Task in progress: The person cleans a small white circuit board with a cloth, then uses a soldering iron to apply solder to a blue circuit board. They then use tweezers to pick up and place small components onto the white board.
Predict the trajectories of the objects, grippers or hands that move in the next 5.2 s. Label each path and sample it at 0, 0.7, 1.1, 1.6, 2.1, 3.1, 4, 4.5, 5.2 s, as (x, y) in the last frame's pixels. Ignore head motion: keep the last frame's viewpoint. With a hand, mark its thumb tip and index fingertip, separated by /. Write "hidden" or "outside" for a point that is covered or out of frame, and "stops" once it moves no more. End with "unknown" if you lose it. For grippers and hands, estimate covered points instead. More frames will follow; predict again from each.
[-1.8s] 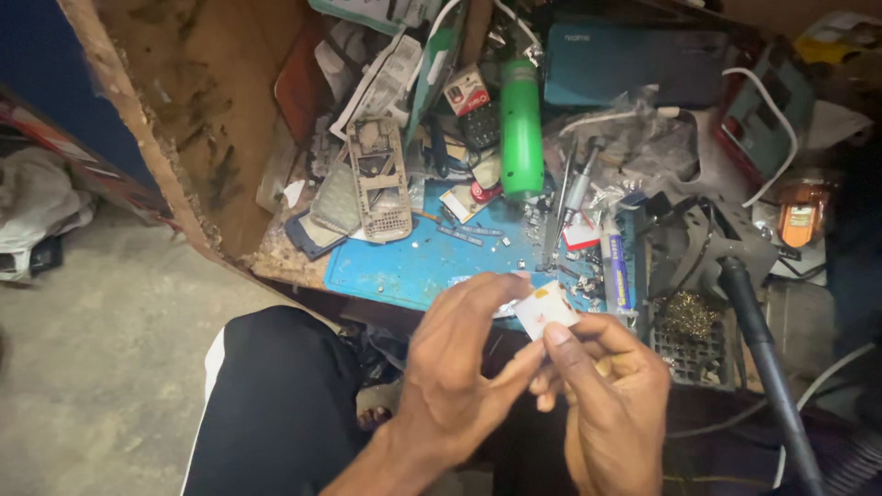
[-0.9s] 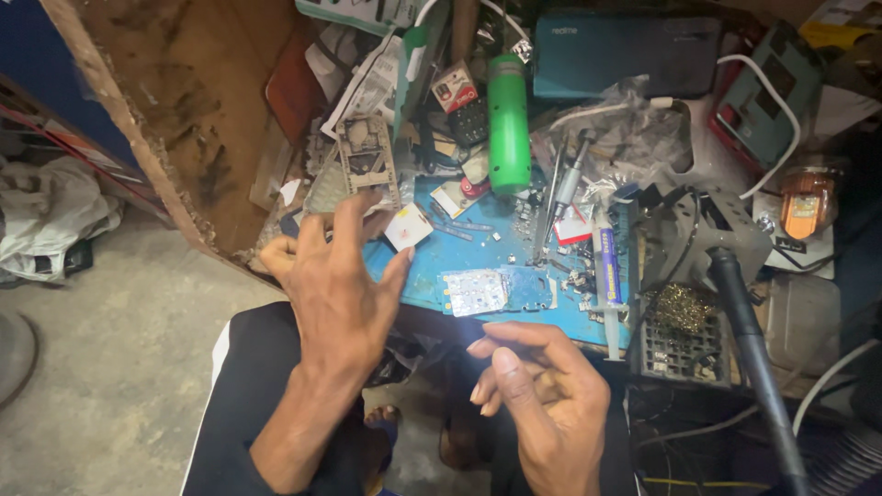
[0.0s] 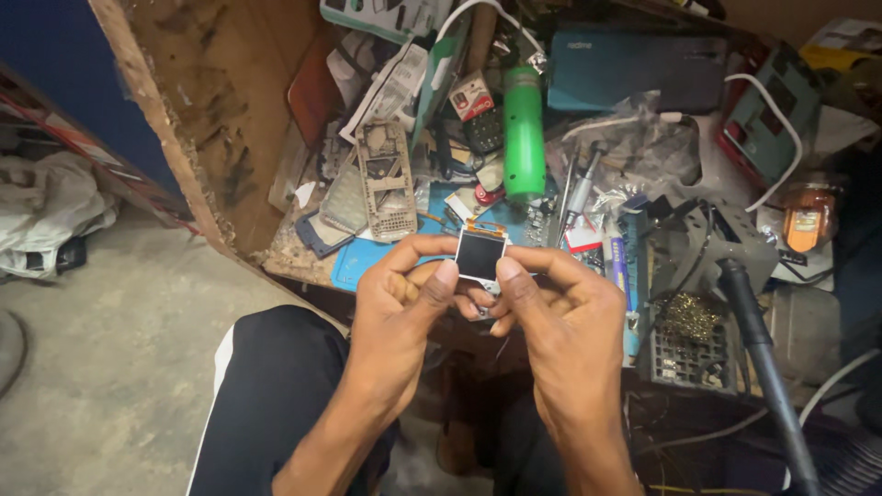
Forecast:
small white-backed LCD screen: (480, 255) (491, 269) (504, 278) (413, 217) (421, 233) stops
white keypad membrane: (498, 301) (498, 301) (498, 301) (498, 301) (498, 301) (499, 292) (520, 289) (497, 275) (462, 259)
blue circuit board: (518, 297) (518, 297) (518, 297) (518, 297) (518, 297) (513, 289) (542, 284) stops
left hand: (458, 267)/(468, 251) (464, 278)/(474, 226) (492, 308)/(492, 279) (428, 239)/(378, 187) (464, 277)/(455, 249) (498, 320)/(488, 243) (519, 318)/(503, 260) (482, 276)/(476, 267) (440, 251)/(440, 251)
right hand: (502, 267)/(497, 253) (504, 281)/(511, 239) (513, 276)/(522, 237) (536, 287)/(542, 245) (591, 375)/(575, 366) (566, 330)/(564, 312) (568, 300)/(588, 299) (567, 302)/(586, 298) (547, 312)/(580, 281)

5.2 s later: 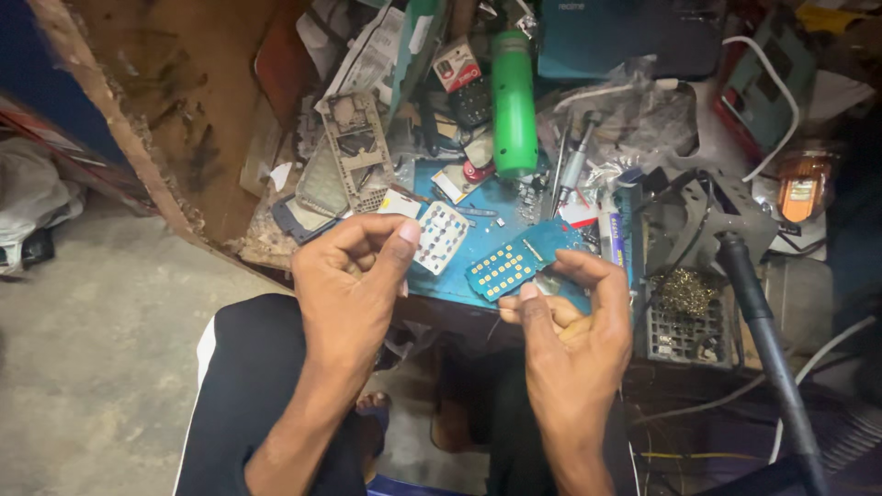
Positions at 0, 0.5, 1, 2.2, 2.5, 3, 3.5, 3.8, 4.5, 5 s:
white keypad membrane: (438, 237) (415, 233) (415, 245) stops
blue circuit board: (521, 260) (517, 265) (516, 266) (515, 264) (517, 266) (516, 266) (516, 264) (516, 264) (532, 260) (542, 260)
left hand: (414, 229)/(415, 230) (390, 223)/(385, 217) (398, 235)/(386, 224) (456, 310)/(456, 296) (457, 314)/(461, 296) (449, 307)/(453, 288) (432, 278)/(422, 263) (498, 299)/(477, 218) (513, 296)/(516, 223) (503, 270)/(487, 231)
right hand: (528, 287)/(561, 254) (524, 294)/(556, 259) (526, 295)/(549, 266) (533, 296)/(550, 272) (534, 297)/(548, 272) (535, 297)/(546, 275) (562, 307)/(555, 293) (553, 324)/(537, 326) (566, 333)/(558, 308) (567, 330)/(568, 306)

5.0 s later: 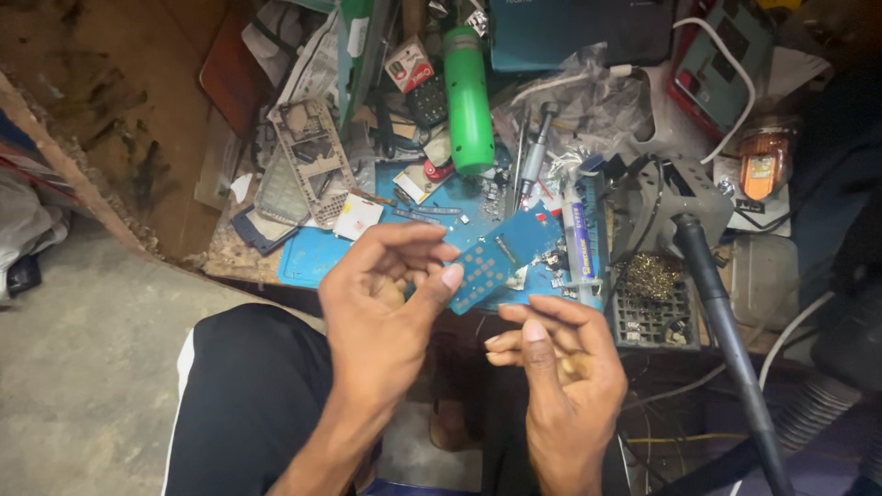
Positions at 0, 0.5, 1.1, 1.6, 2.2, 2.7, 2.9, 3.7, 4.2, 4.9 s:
blue circuit board: (499, 256) (518, 293) (454, 271) (467, 279) (468, 295) (448, 320) (442, 321) (452, 305) stops
soldering iron: (726, 328) (726, 328) (726, 328) (741, 334) (698, 358) (618, 381) (604, 381) (623, 384) (623, 388) (616, 387)
left hand: (460, 269)/(441, 230) (410, 258)/(421, 242) (441, 279)/(450, 245) (456, 291)/(454, 254) (465, 301)/(457, 270) (448, 348)/(425, 308) (441, 341)/(421, 306) (443, 323)/(431, 293) (441, 313)/(431, 283) (440, 315)/(432, 285)
right hand: (532, 325)/(533, 301) (519, 324)/(523, 298) (650, 344)/(661, 333) (720, 332)/(764, 298) (760, 382)/(685, 380) (588, 365)/(602, 345) (576, 365)/(578, 347) (558, 354)/(581, 339) (560, 355)/(578, 343) (544, 350)/(562, 341)

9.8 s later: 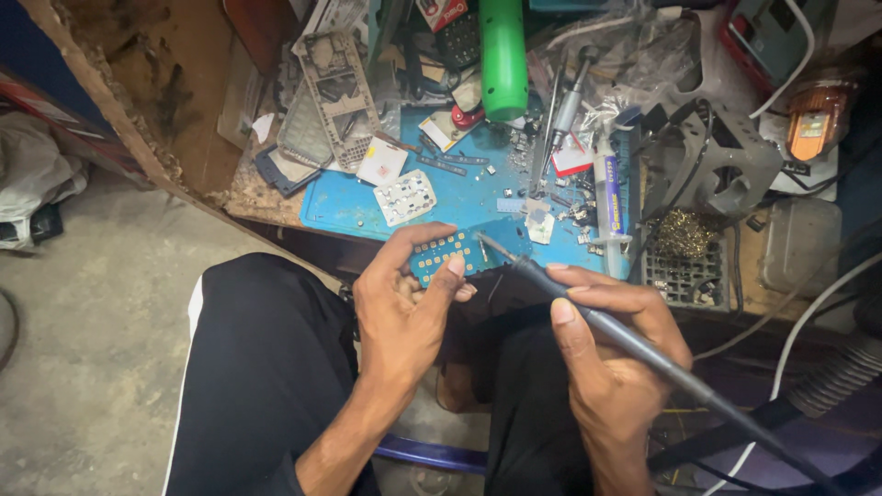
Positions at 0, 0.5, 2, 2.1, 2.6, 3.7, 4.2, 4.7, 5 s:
soldering iron: (633, 340) (634, 343) (632, 344) (634, 345) (640, 350) (643, 356) (641, 355) (640, 352) (632, 352)
right hand: (559, 304)/(582, 295) (563, 308)/(587, 298) (560, 304)/(582, 295) (562, 306)/(584, 297) (564, 311)/(587, 302) (568, 321)/(589, 321) (571, 321)/(592, 322) (568, 315)/(587, 315) (556, 309)/(578, 302)

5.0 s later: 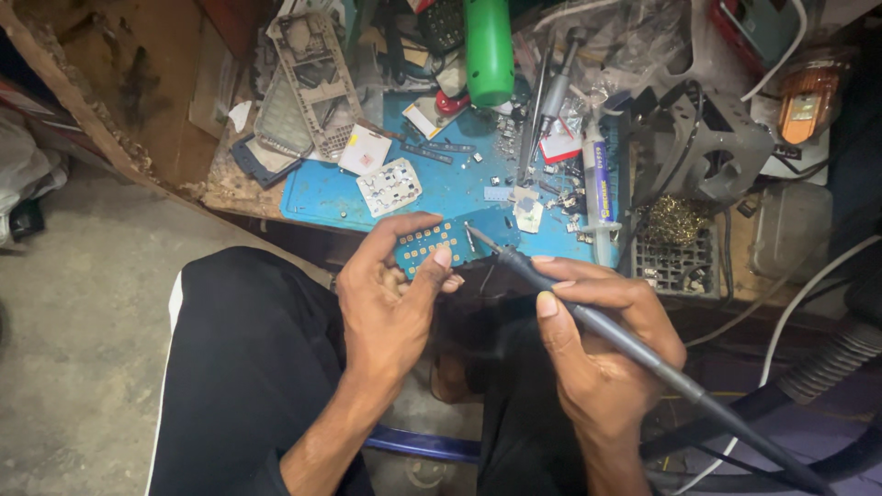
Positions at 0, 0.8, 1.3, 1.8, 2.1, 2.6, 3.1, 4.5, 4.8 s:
soldering iron: (623, 342) (636, 349) (629, 347) (632, 349) (629, 348) (627, 349) (622, 347) (637, 355) (633, 352)
right hand: (545, 299)/(568, 292) (558, 309)/(581, 309) (555, 309)/(576, 309) (555, 310)/(577, 313) (554, 309)/(576, 309) (552, 309)/(574, 305) (548, 305)/(572, 299) (558, 314)/(578, 316) (557, 311)/(580, 307)

